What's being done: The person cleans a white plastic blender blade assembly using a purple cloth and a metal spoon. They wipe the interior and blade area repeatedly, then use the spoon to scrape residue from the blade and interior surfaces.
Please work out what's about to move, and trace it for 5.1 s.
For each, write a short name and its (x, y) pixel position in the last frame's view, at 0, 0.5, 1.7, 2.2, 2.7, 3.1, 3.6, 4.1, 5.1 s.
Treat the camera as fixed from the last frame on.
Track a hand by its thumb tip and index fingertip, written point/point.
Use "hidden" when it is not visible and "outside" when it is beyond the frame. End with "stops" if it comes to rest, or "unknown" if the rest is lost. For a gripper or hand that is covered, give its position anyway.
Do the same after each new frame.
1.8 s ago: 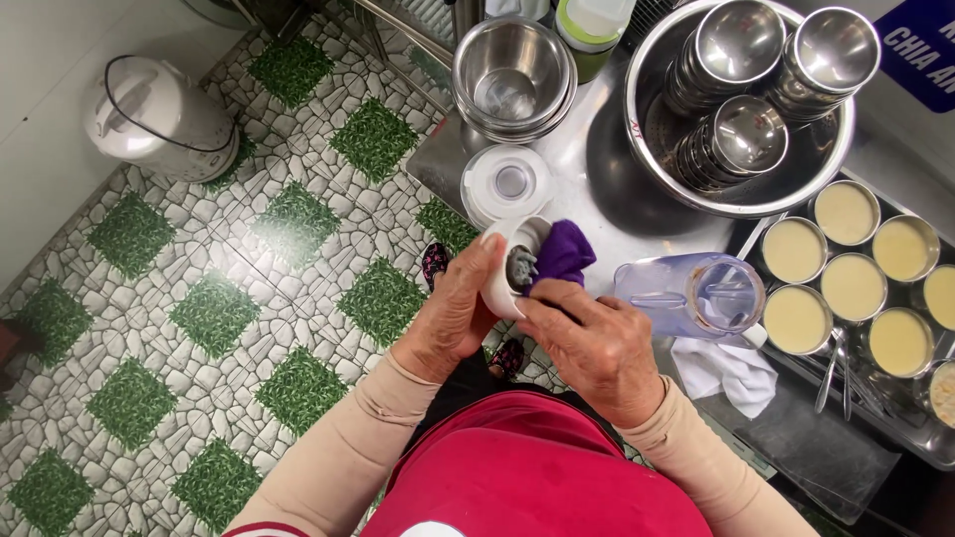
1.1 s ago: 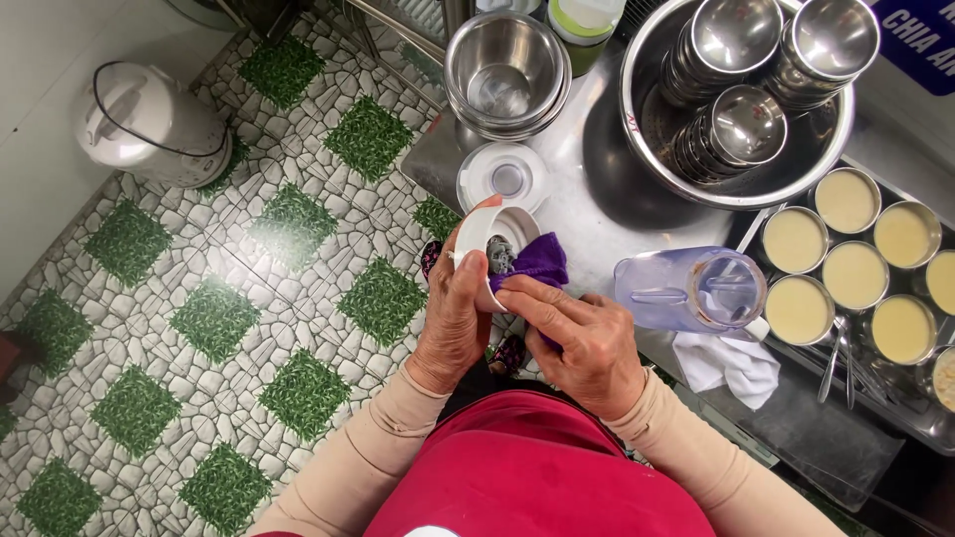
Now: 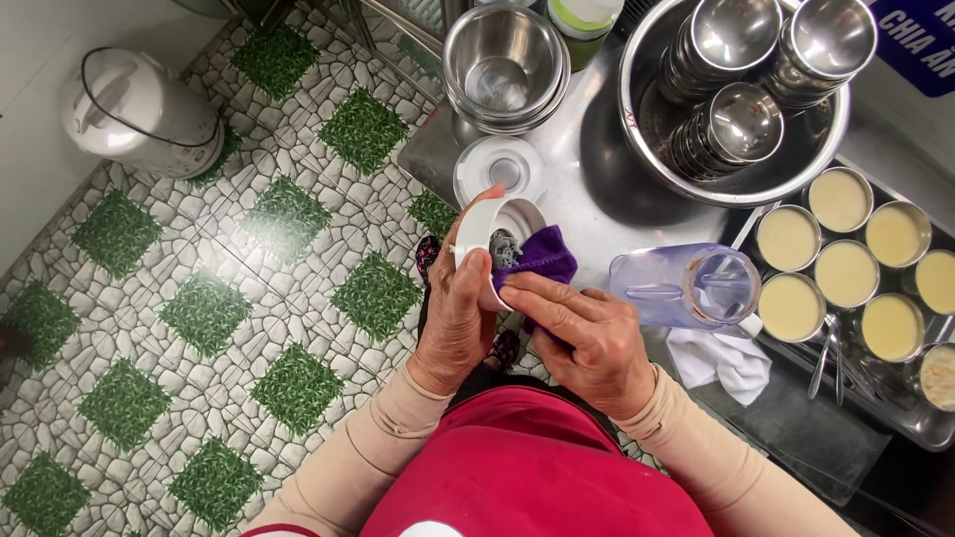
white blender blade assembly: (500, 251) (490, 243) (508, 260) (511, 271) (516, 265) (516, 265) (516, 265) (524, 268) (510, 264)
purple cloth: (543, 261) (533, 275) (576, 326) (559, 261) (552, 300) (556, 265) (553, 280) (562, 265) (551, 266)
left hand: (473, 247)/(489, 188) (496, 277)/(479, 171) (470, 219)/(495, 220) (503, 268)/(515, 217) (510, 283)/(512, 215) (531, 312)/(510, 210) (520, 292)/(501, 219) (479, 267)/(525, 199) (518, 325)/(507, 204)
right hand: (535, 310)/(500, 290) (525, 310)/(508, 273) (597, 280)/(585, 259) (545, 304)/(530, 291) (548, 326)/(533, 314) (541, 315)/(521, 309) (542, 319)/(514, 308) (550, 325)/(534, 316) (549, 328)/(527, 295)

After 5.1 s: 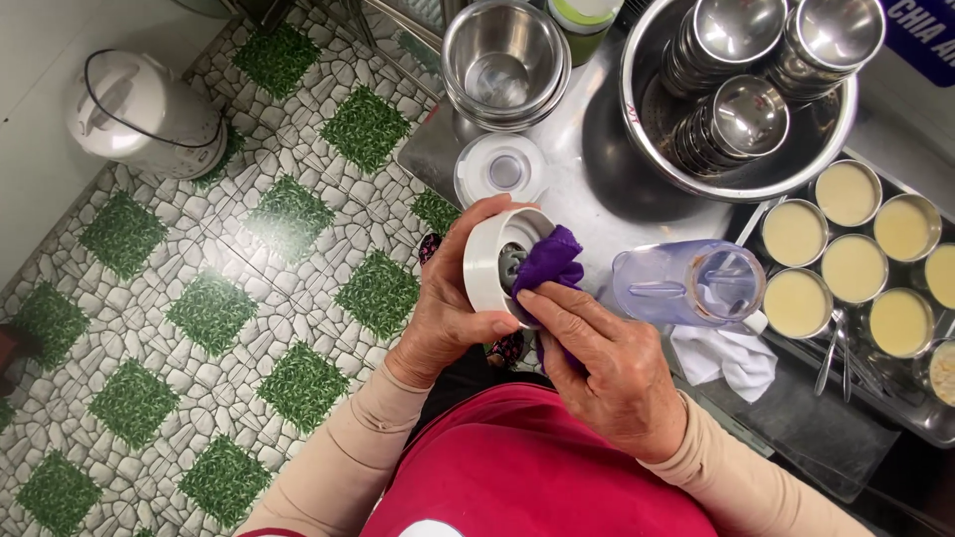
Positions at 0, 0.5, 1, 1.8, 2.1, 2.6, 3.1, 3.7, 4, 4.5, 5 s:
white blender blade assembly: (507, 264) (527, 268) (514, 267) (525, 327) (538, 294) (538, 293) (545, 276) (522, 290) (526, 289) (515, 294) (512, 299)
purple cloth: (549, 265) (582, 314) (611, 296) (534, 325) (564, 290) (558, 278) (583, 292) (555, 280) (573, 289) (542, 283) (544, 267)
left hand: (515, 326)/(503, 203) (531, 326)/(521, 207) (497, 315)/(499, 192) (534, 291)/(576, 290) (546, 297)/(551, 230) (547, 276)/(579, 236) (560, 315)/(555, 223) (511, 277)/(556, 221) (527, 267)/(559, 223) (516, 253)/(548, 259) (523, 251)/(551, 271)
right hand: (548, 328)/(525, 295) (568, 289)/(587, 248) (633, 257)/(647, 239) (542, 336)/(525, 332) (555, 297)/(535, 282) (565, 292)/(544, 284) (571, 270)/(556, 264) (550, 278)/(533, 265) (548, 270)/(538, 259) (524, 297)/(502, 301) (515, 319)/(503, 319)

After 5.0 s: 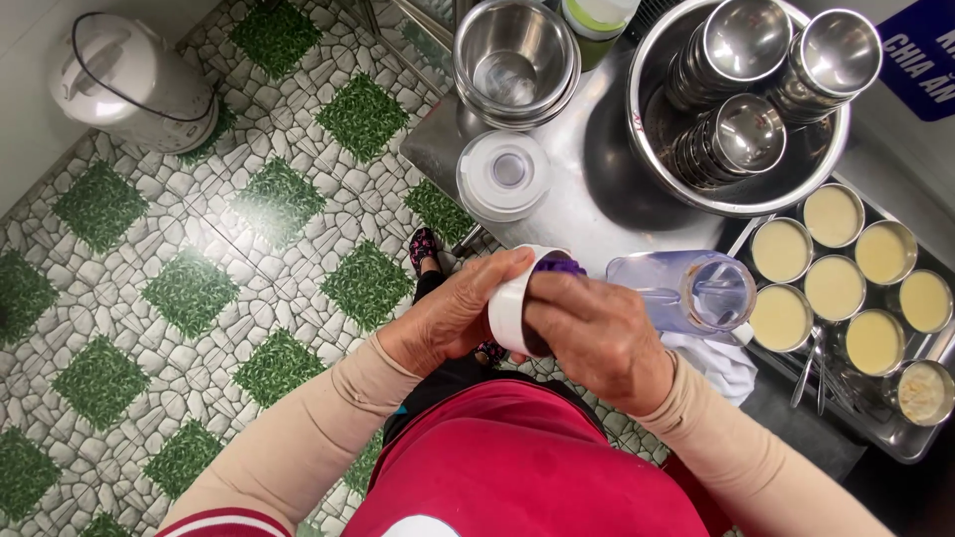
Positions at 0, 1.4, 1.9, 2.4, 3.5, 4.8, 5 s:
white blender blade assembly: (521, 300) (556, 289) (537, 291) (527, 310) (563, 298) (517, 266) (510, 270)
purple cloth: (560, 270) (576, 334) (612, 308) (562, 305) (582, 363) (592, 331) (612, 313)
left hand: (536, 252)/(560, 274) (570, 289)/(564, 229) (503, 261)/(553, 251) (528, 265)/(557, 272) (570, 330)/(570, 236) (455, 216)/(539, 221) (453, 220)/(533, 231)
right hand: (528, 320)/(515, 319) (579, 265)/(579, 272) (597, 291)/(600, 274) (552, 312)/(546, 300) (569, 276)/(555, 279) (612, 280)/(601, 282) (625, 281)/(631, 265)

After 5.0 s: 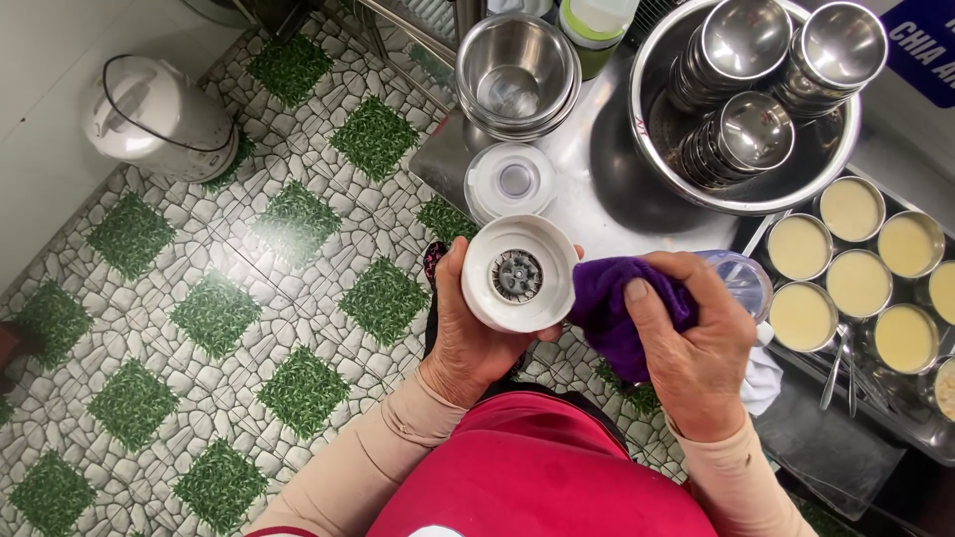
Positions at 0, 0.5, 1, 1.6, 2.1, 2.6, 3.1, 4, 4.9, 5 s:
white blender blade assembly: (518, 273) (531, 293) (527, 282) (526, 293) (539, 300) (549, 286) (545, 290) (554, 283) (559, 291) (556, 294)
purple cloth: (621, 310) (555, 313) (564, 282) (616, 272) (559, 295) (549, 360) (553, 317) (562, 341) (625, 364) (631, 367)
left hand: (460, 227)/(539, 234) (503, 245)/(541, 244) (498, 226)/(553, 251) (502, 235)/(552, 274) (517, 246)/(553, 274) (525, 267)/(558, 244) (517, 251)/(550, 250) (522, 278)/(558, 228) (521, 238)/(567, 267) (519, 241)/(569, 269)
right hand: (633, 278)/(637, 262) (577, 333)/(550, 309) (579, 306)/(546, 271) (587, 299)/(551, 292) (578, 323)/(562, 309) (563, 332)/(548, 315) (569, 330)/(546, 313) (570, 325)/(551, 312) (652, 326)/(641, 313) (668, 329)/(667, 329)

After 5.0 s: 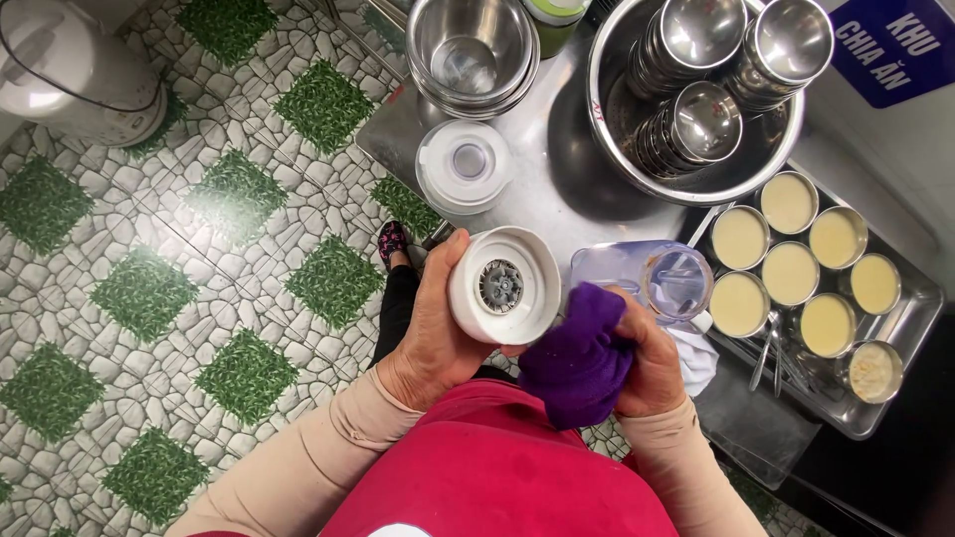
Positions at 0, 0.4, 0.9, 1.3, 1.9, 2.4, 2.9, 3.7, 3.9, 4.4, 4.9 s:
white blender blade assembly: (503, 285) (505, 291) (512, 291) (500, 298) (507, 308) (498, 298) (430, 247) (471, 243) (498, 261) (525, 280) (533, 296)
purple cloth: (577, 358) (596, 359) (599, 355) (597, 322) (612, 306) (597, 316) (535, 281) (594, 302) (591, 327) (601, 292) (570, 259)
left hand: (465, 228)/(517, 258) (465, 236)/(522, 263) (469, 234)/(531, 260) (453, 236)/(547, 256) (468, 245)/(562, 287) (444, 236)/(535, 260) (364, 195)/(465, 192) (414, 192)/(499, 210) (448, 203)/(537, 222) (477, 219)/(538, 246) (507, 273)/(556, 234)
right hand: (615, 321)/(614, 320) (627, 335)/(622, 344) (625, 332)/(612, 337) (635, 302)/(628, 274) (634, 302)/(639, 240) (631, 293)/(638, 235) (558, 342)/(562, 308) (645, 356)/(651, 294) (643, 356)/(662, 299) (601, 328)/(638, 281) (561, 320)/(590, 262)

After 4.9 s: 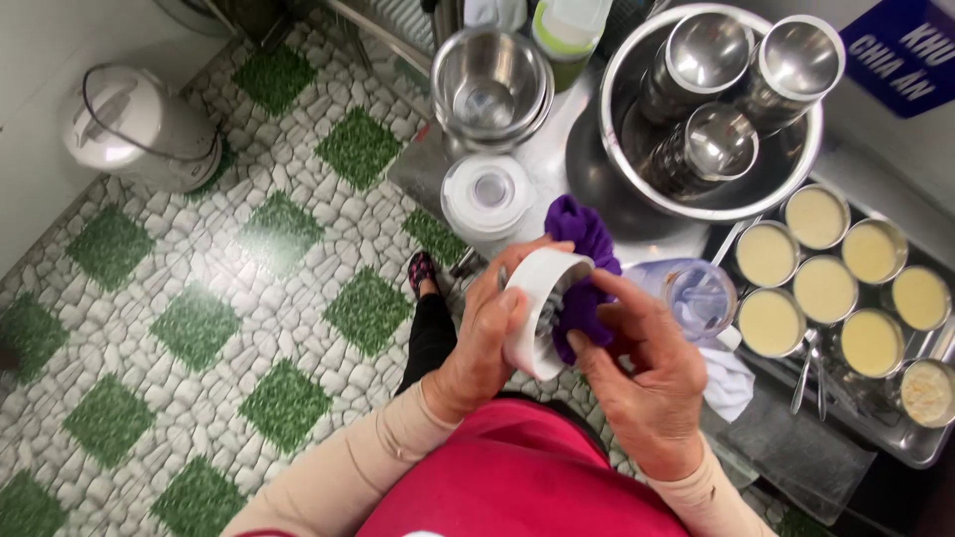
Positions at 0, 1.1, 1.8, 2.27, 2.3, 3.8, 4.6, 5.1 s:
white blender blade assembly: (543, 310) (561, 264) (562, 145) (578, 131) (585, 133) (624, 250) outside outside
purple cloth: (580, 277) (604, 239) (617, 152) (662, 132) (662, 136) (612, 277) outside outside
left hand: (517, 289)/(564, 254) (543, 224)/(576, 216) (559, 90)/(606, 125) (591, 64)/(634, 125) (595, 62)/(640, 125) (654, 193)/(680, 256) outside outside
right hand: (574, 336)/(599, 280) (592, 263)/(606, 222) (574, 181)/(624, 124) (620, 119)/(698, 88) (622, 119)/(701, 92) (660, 250)/(674, 239) outside outside

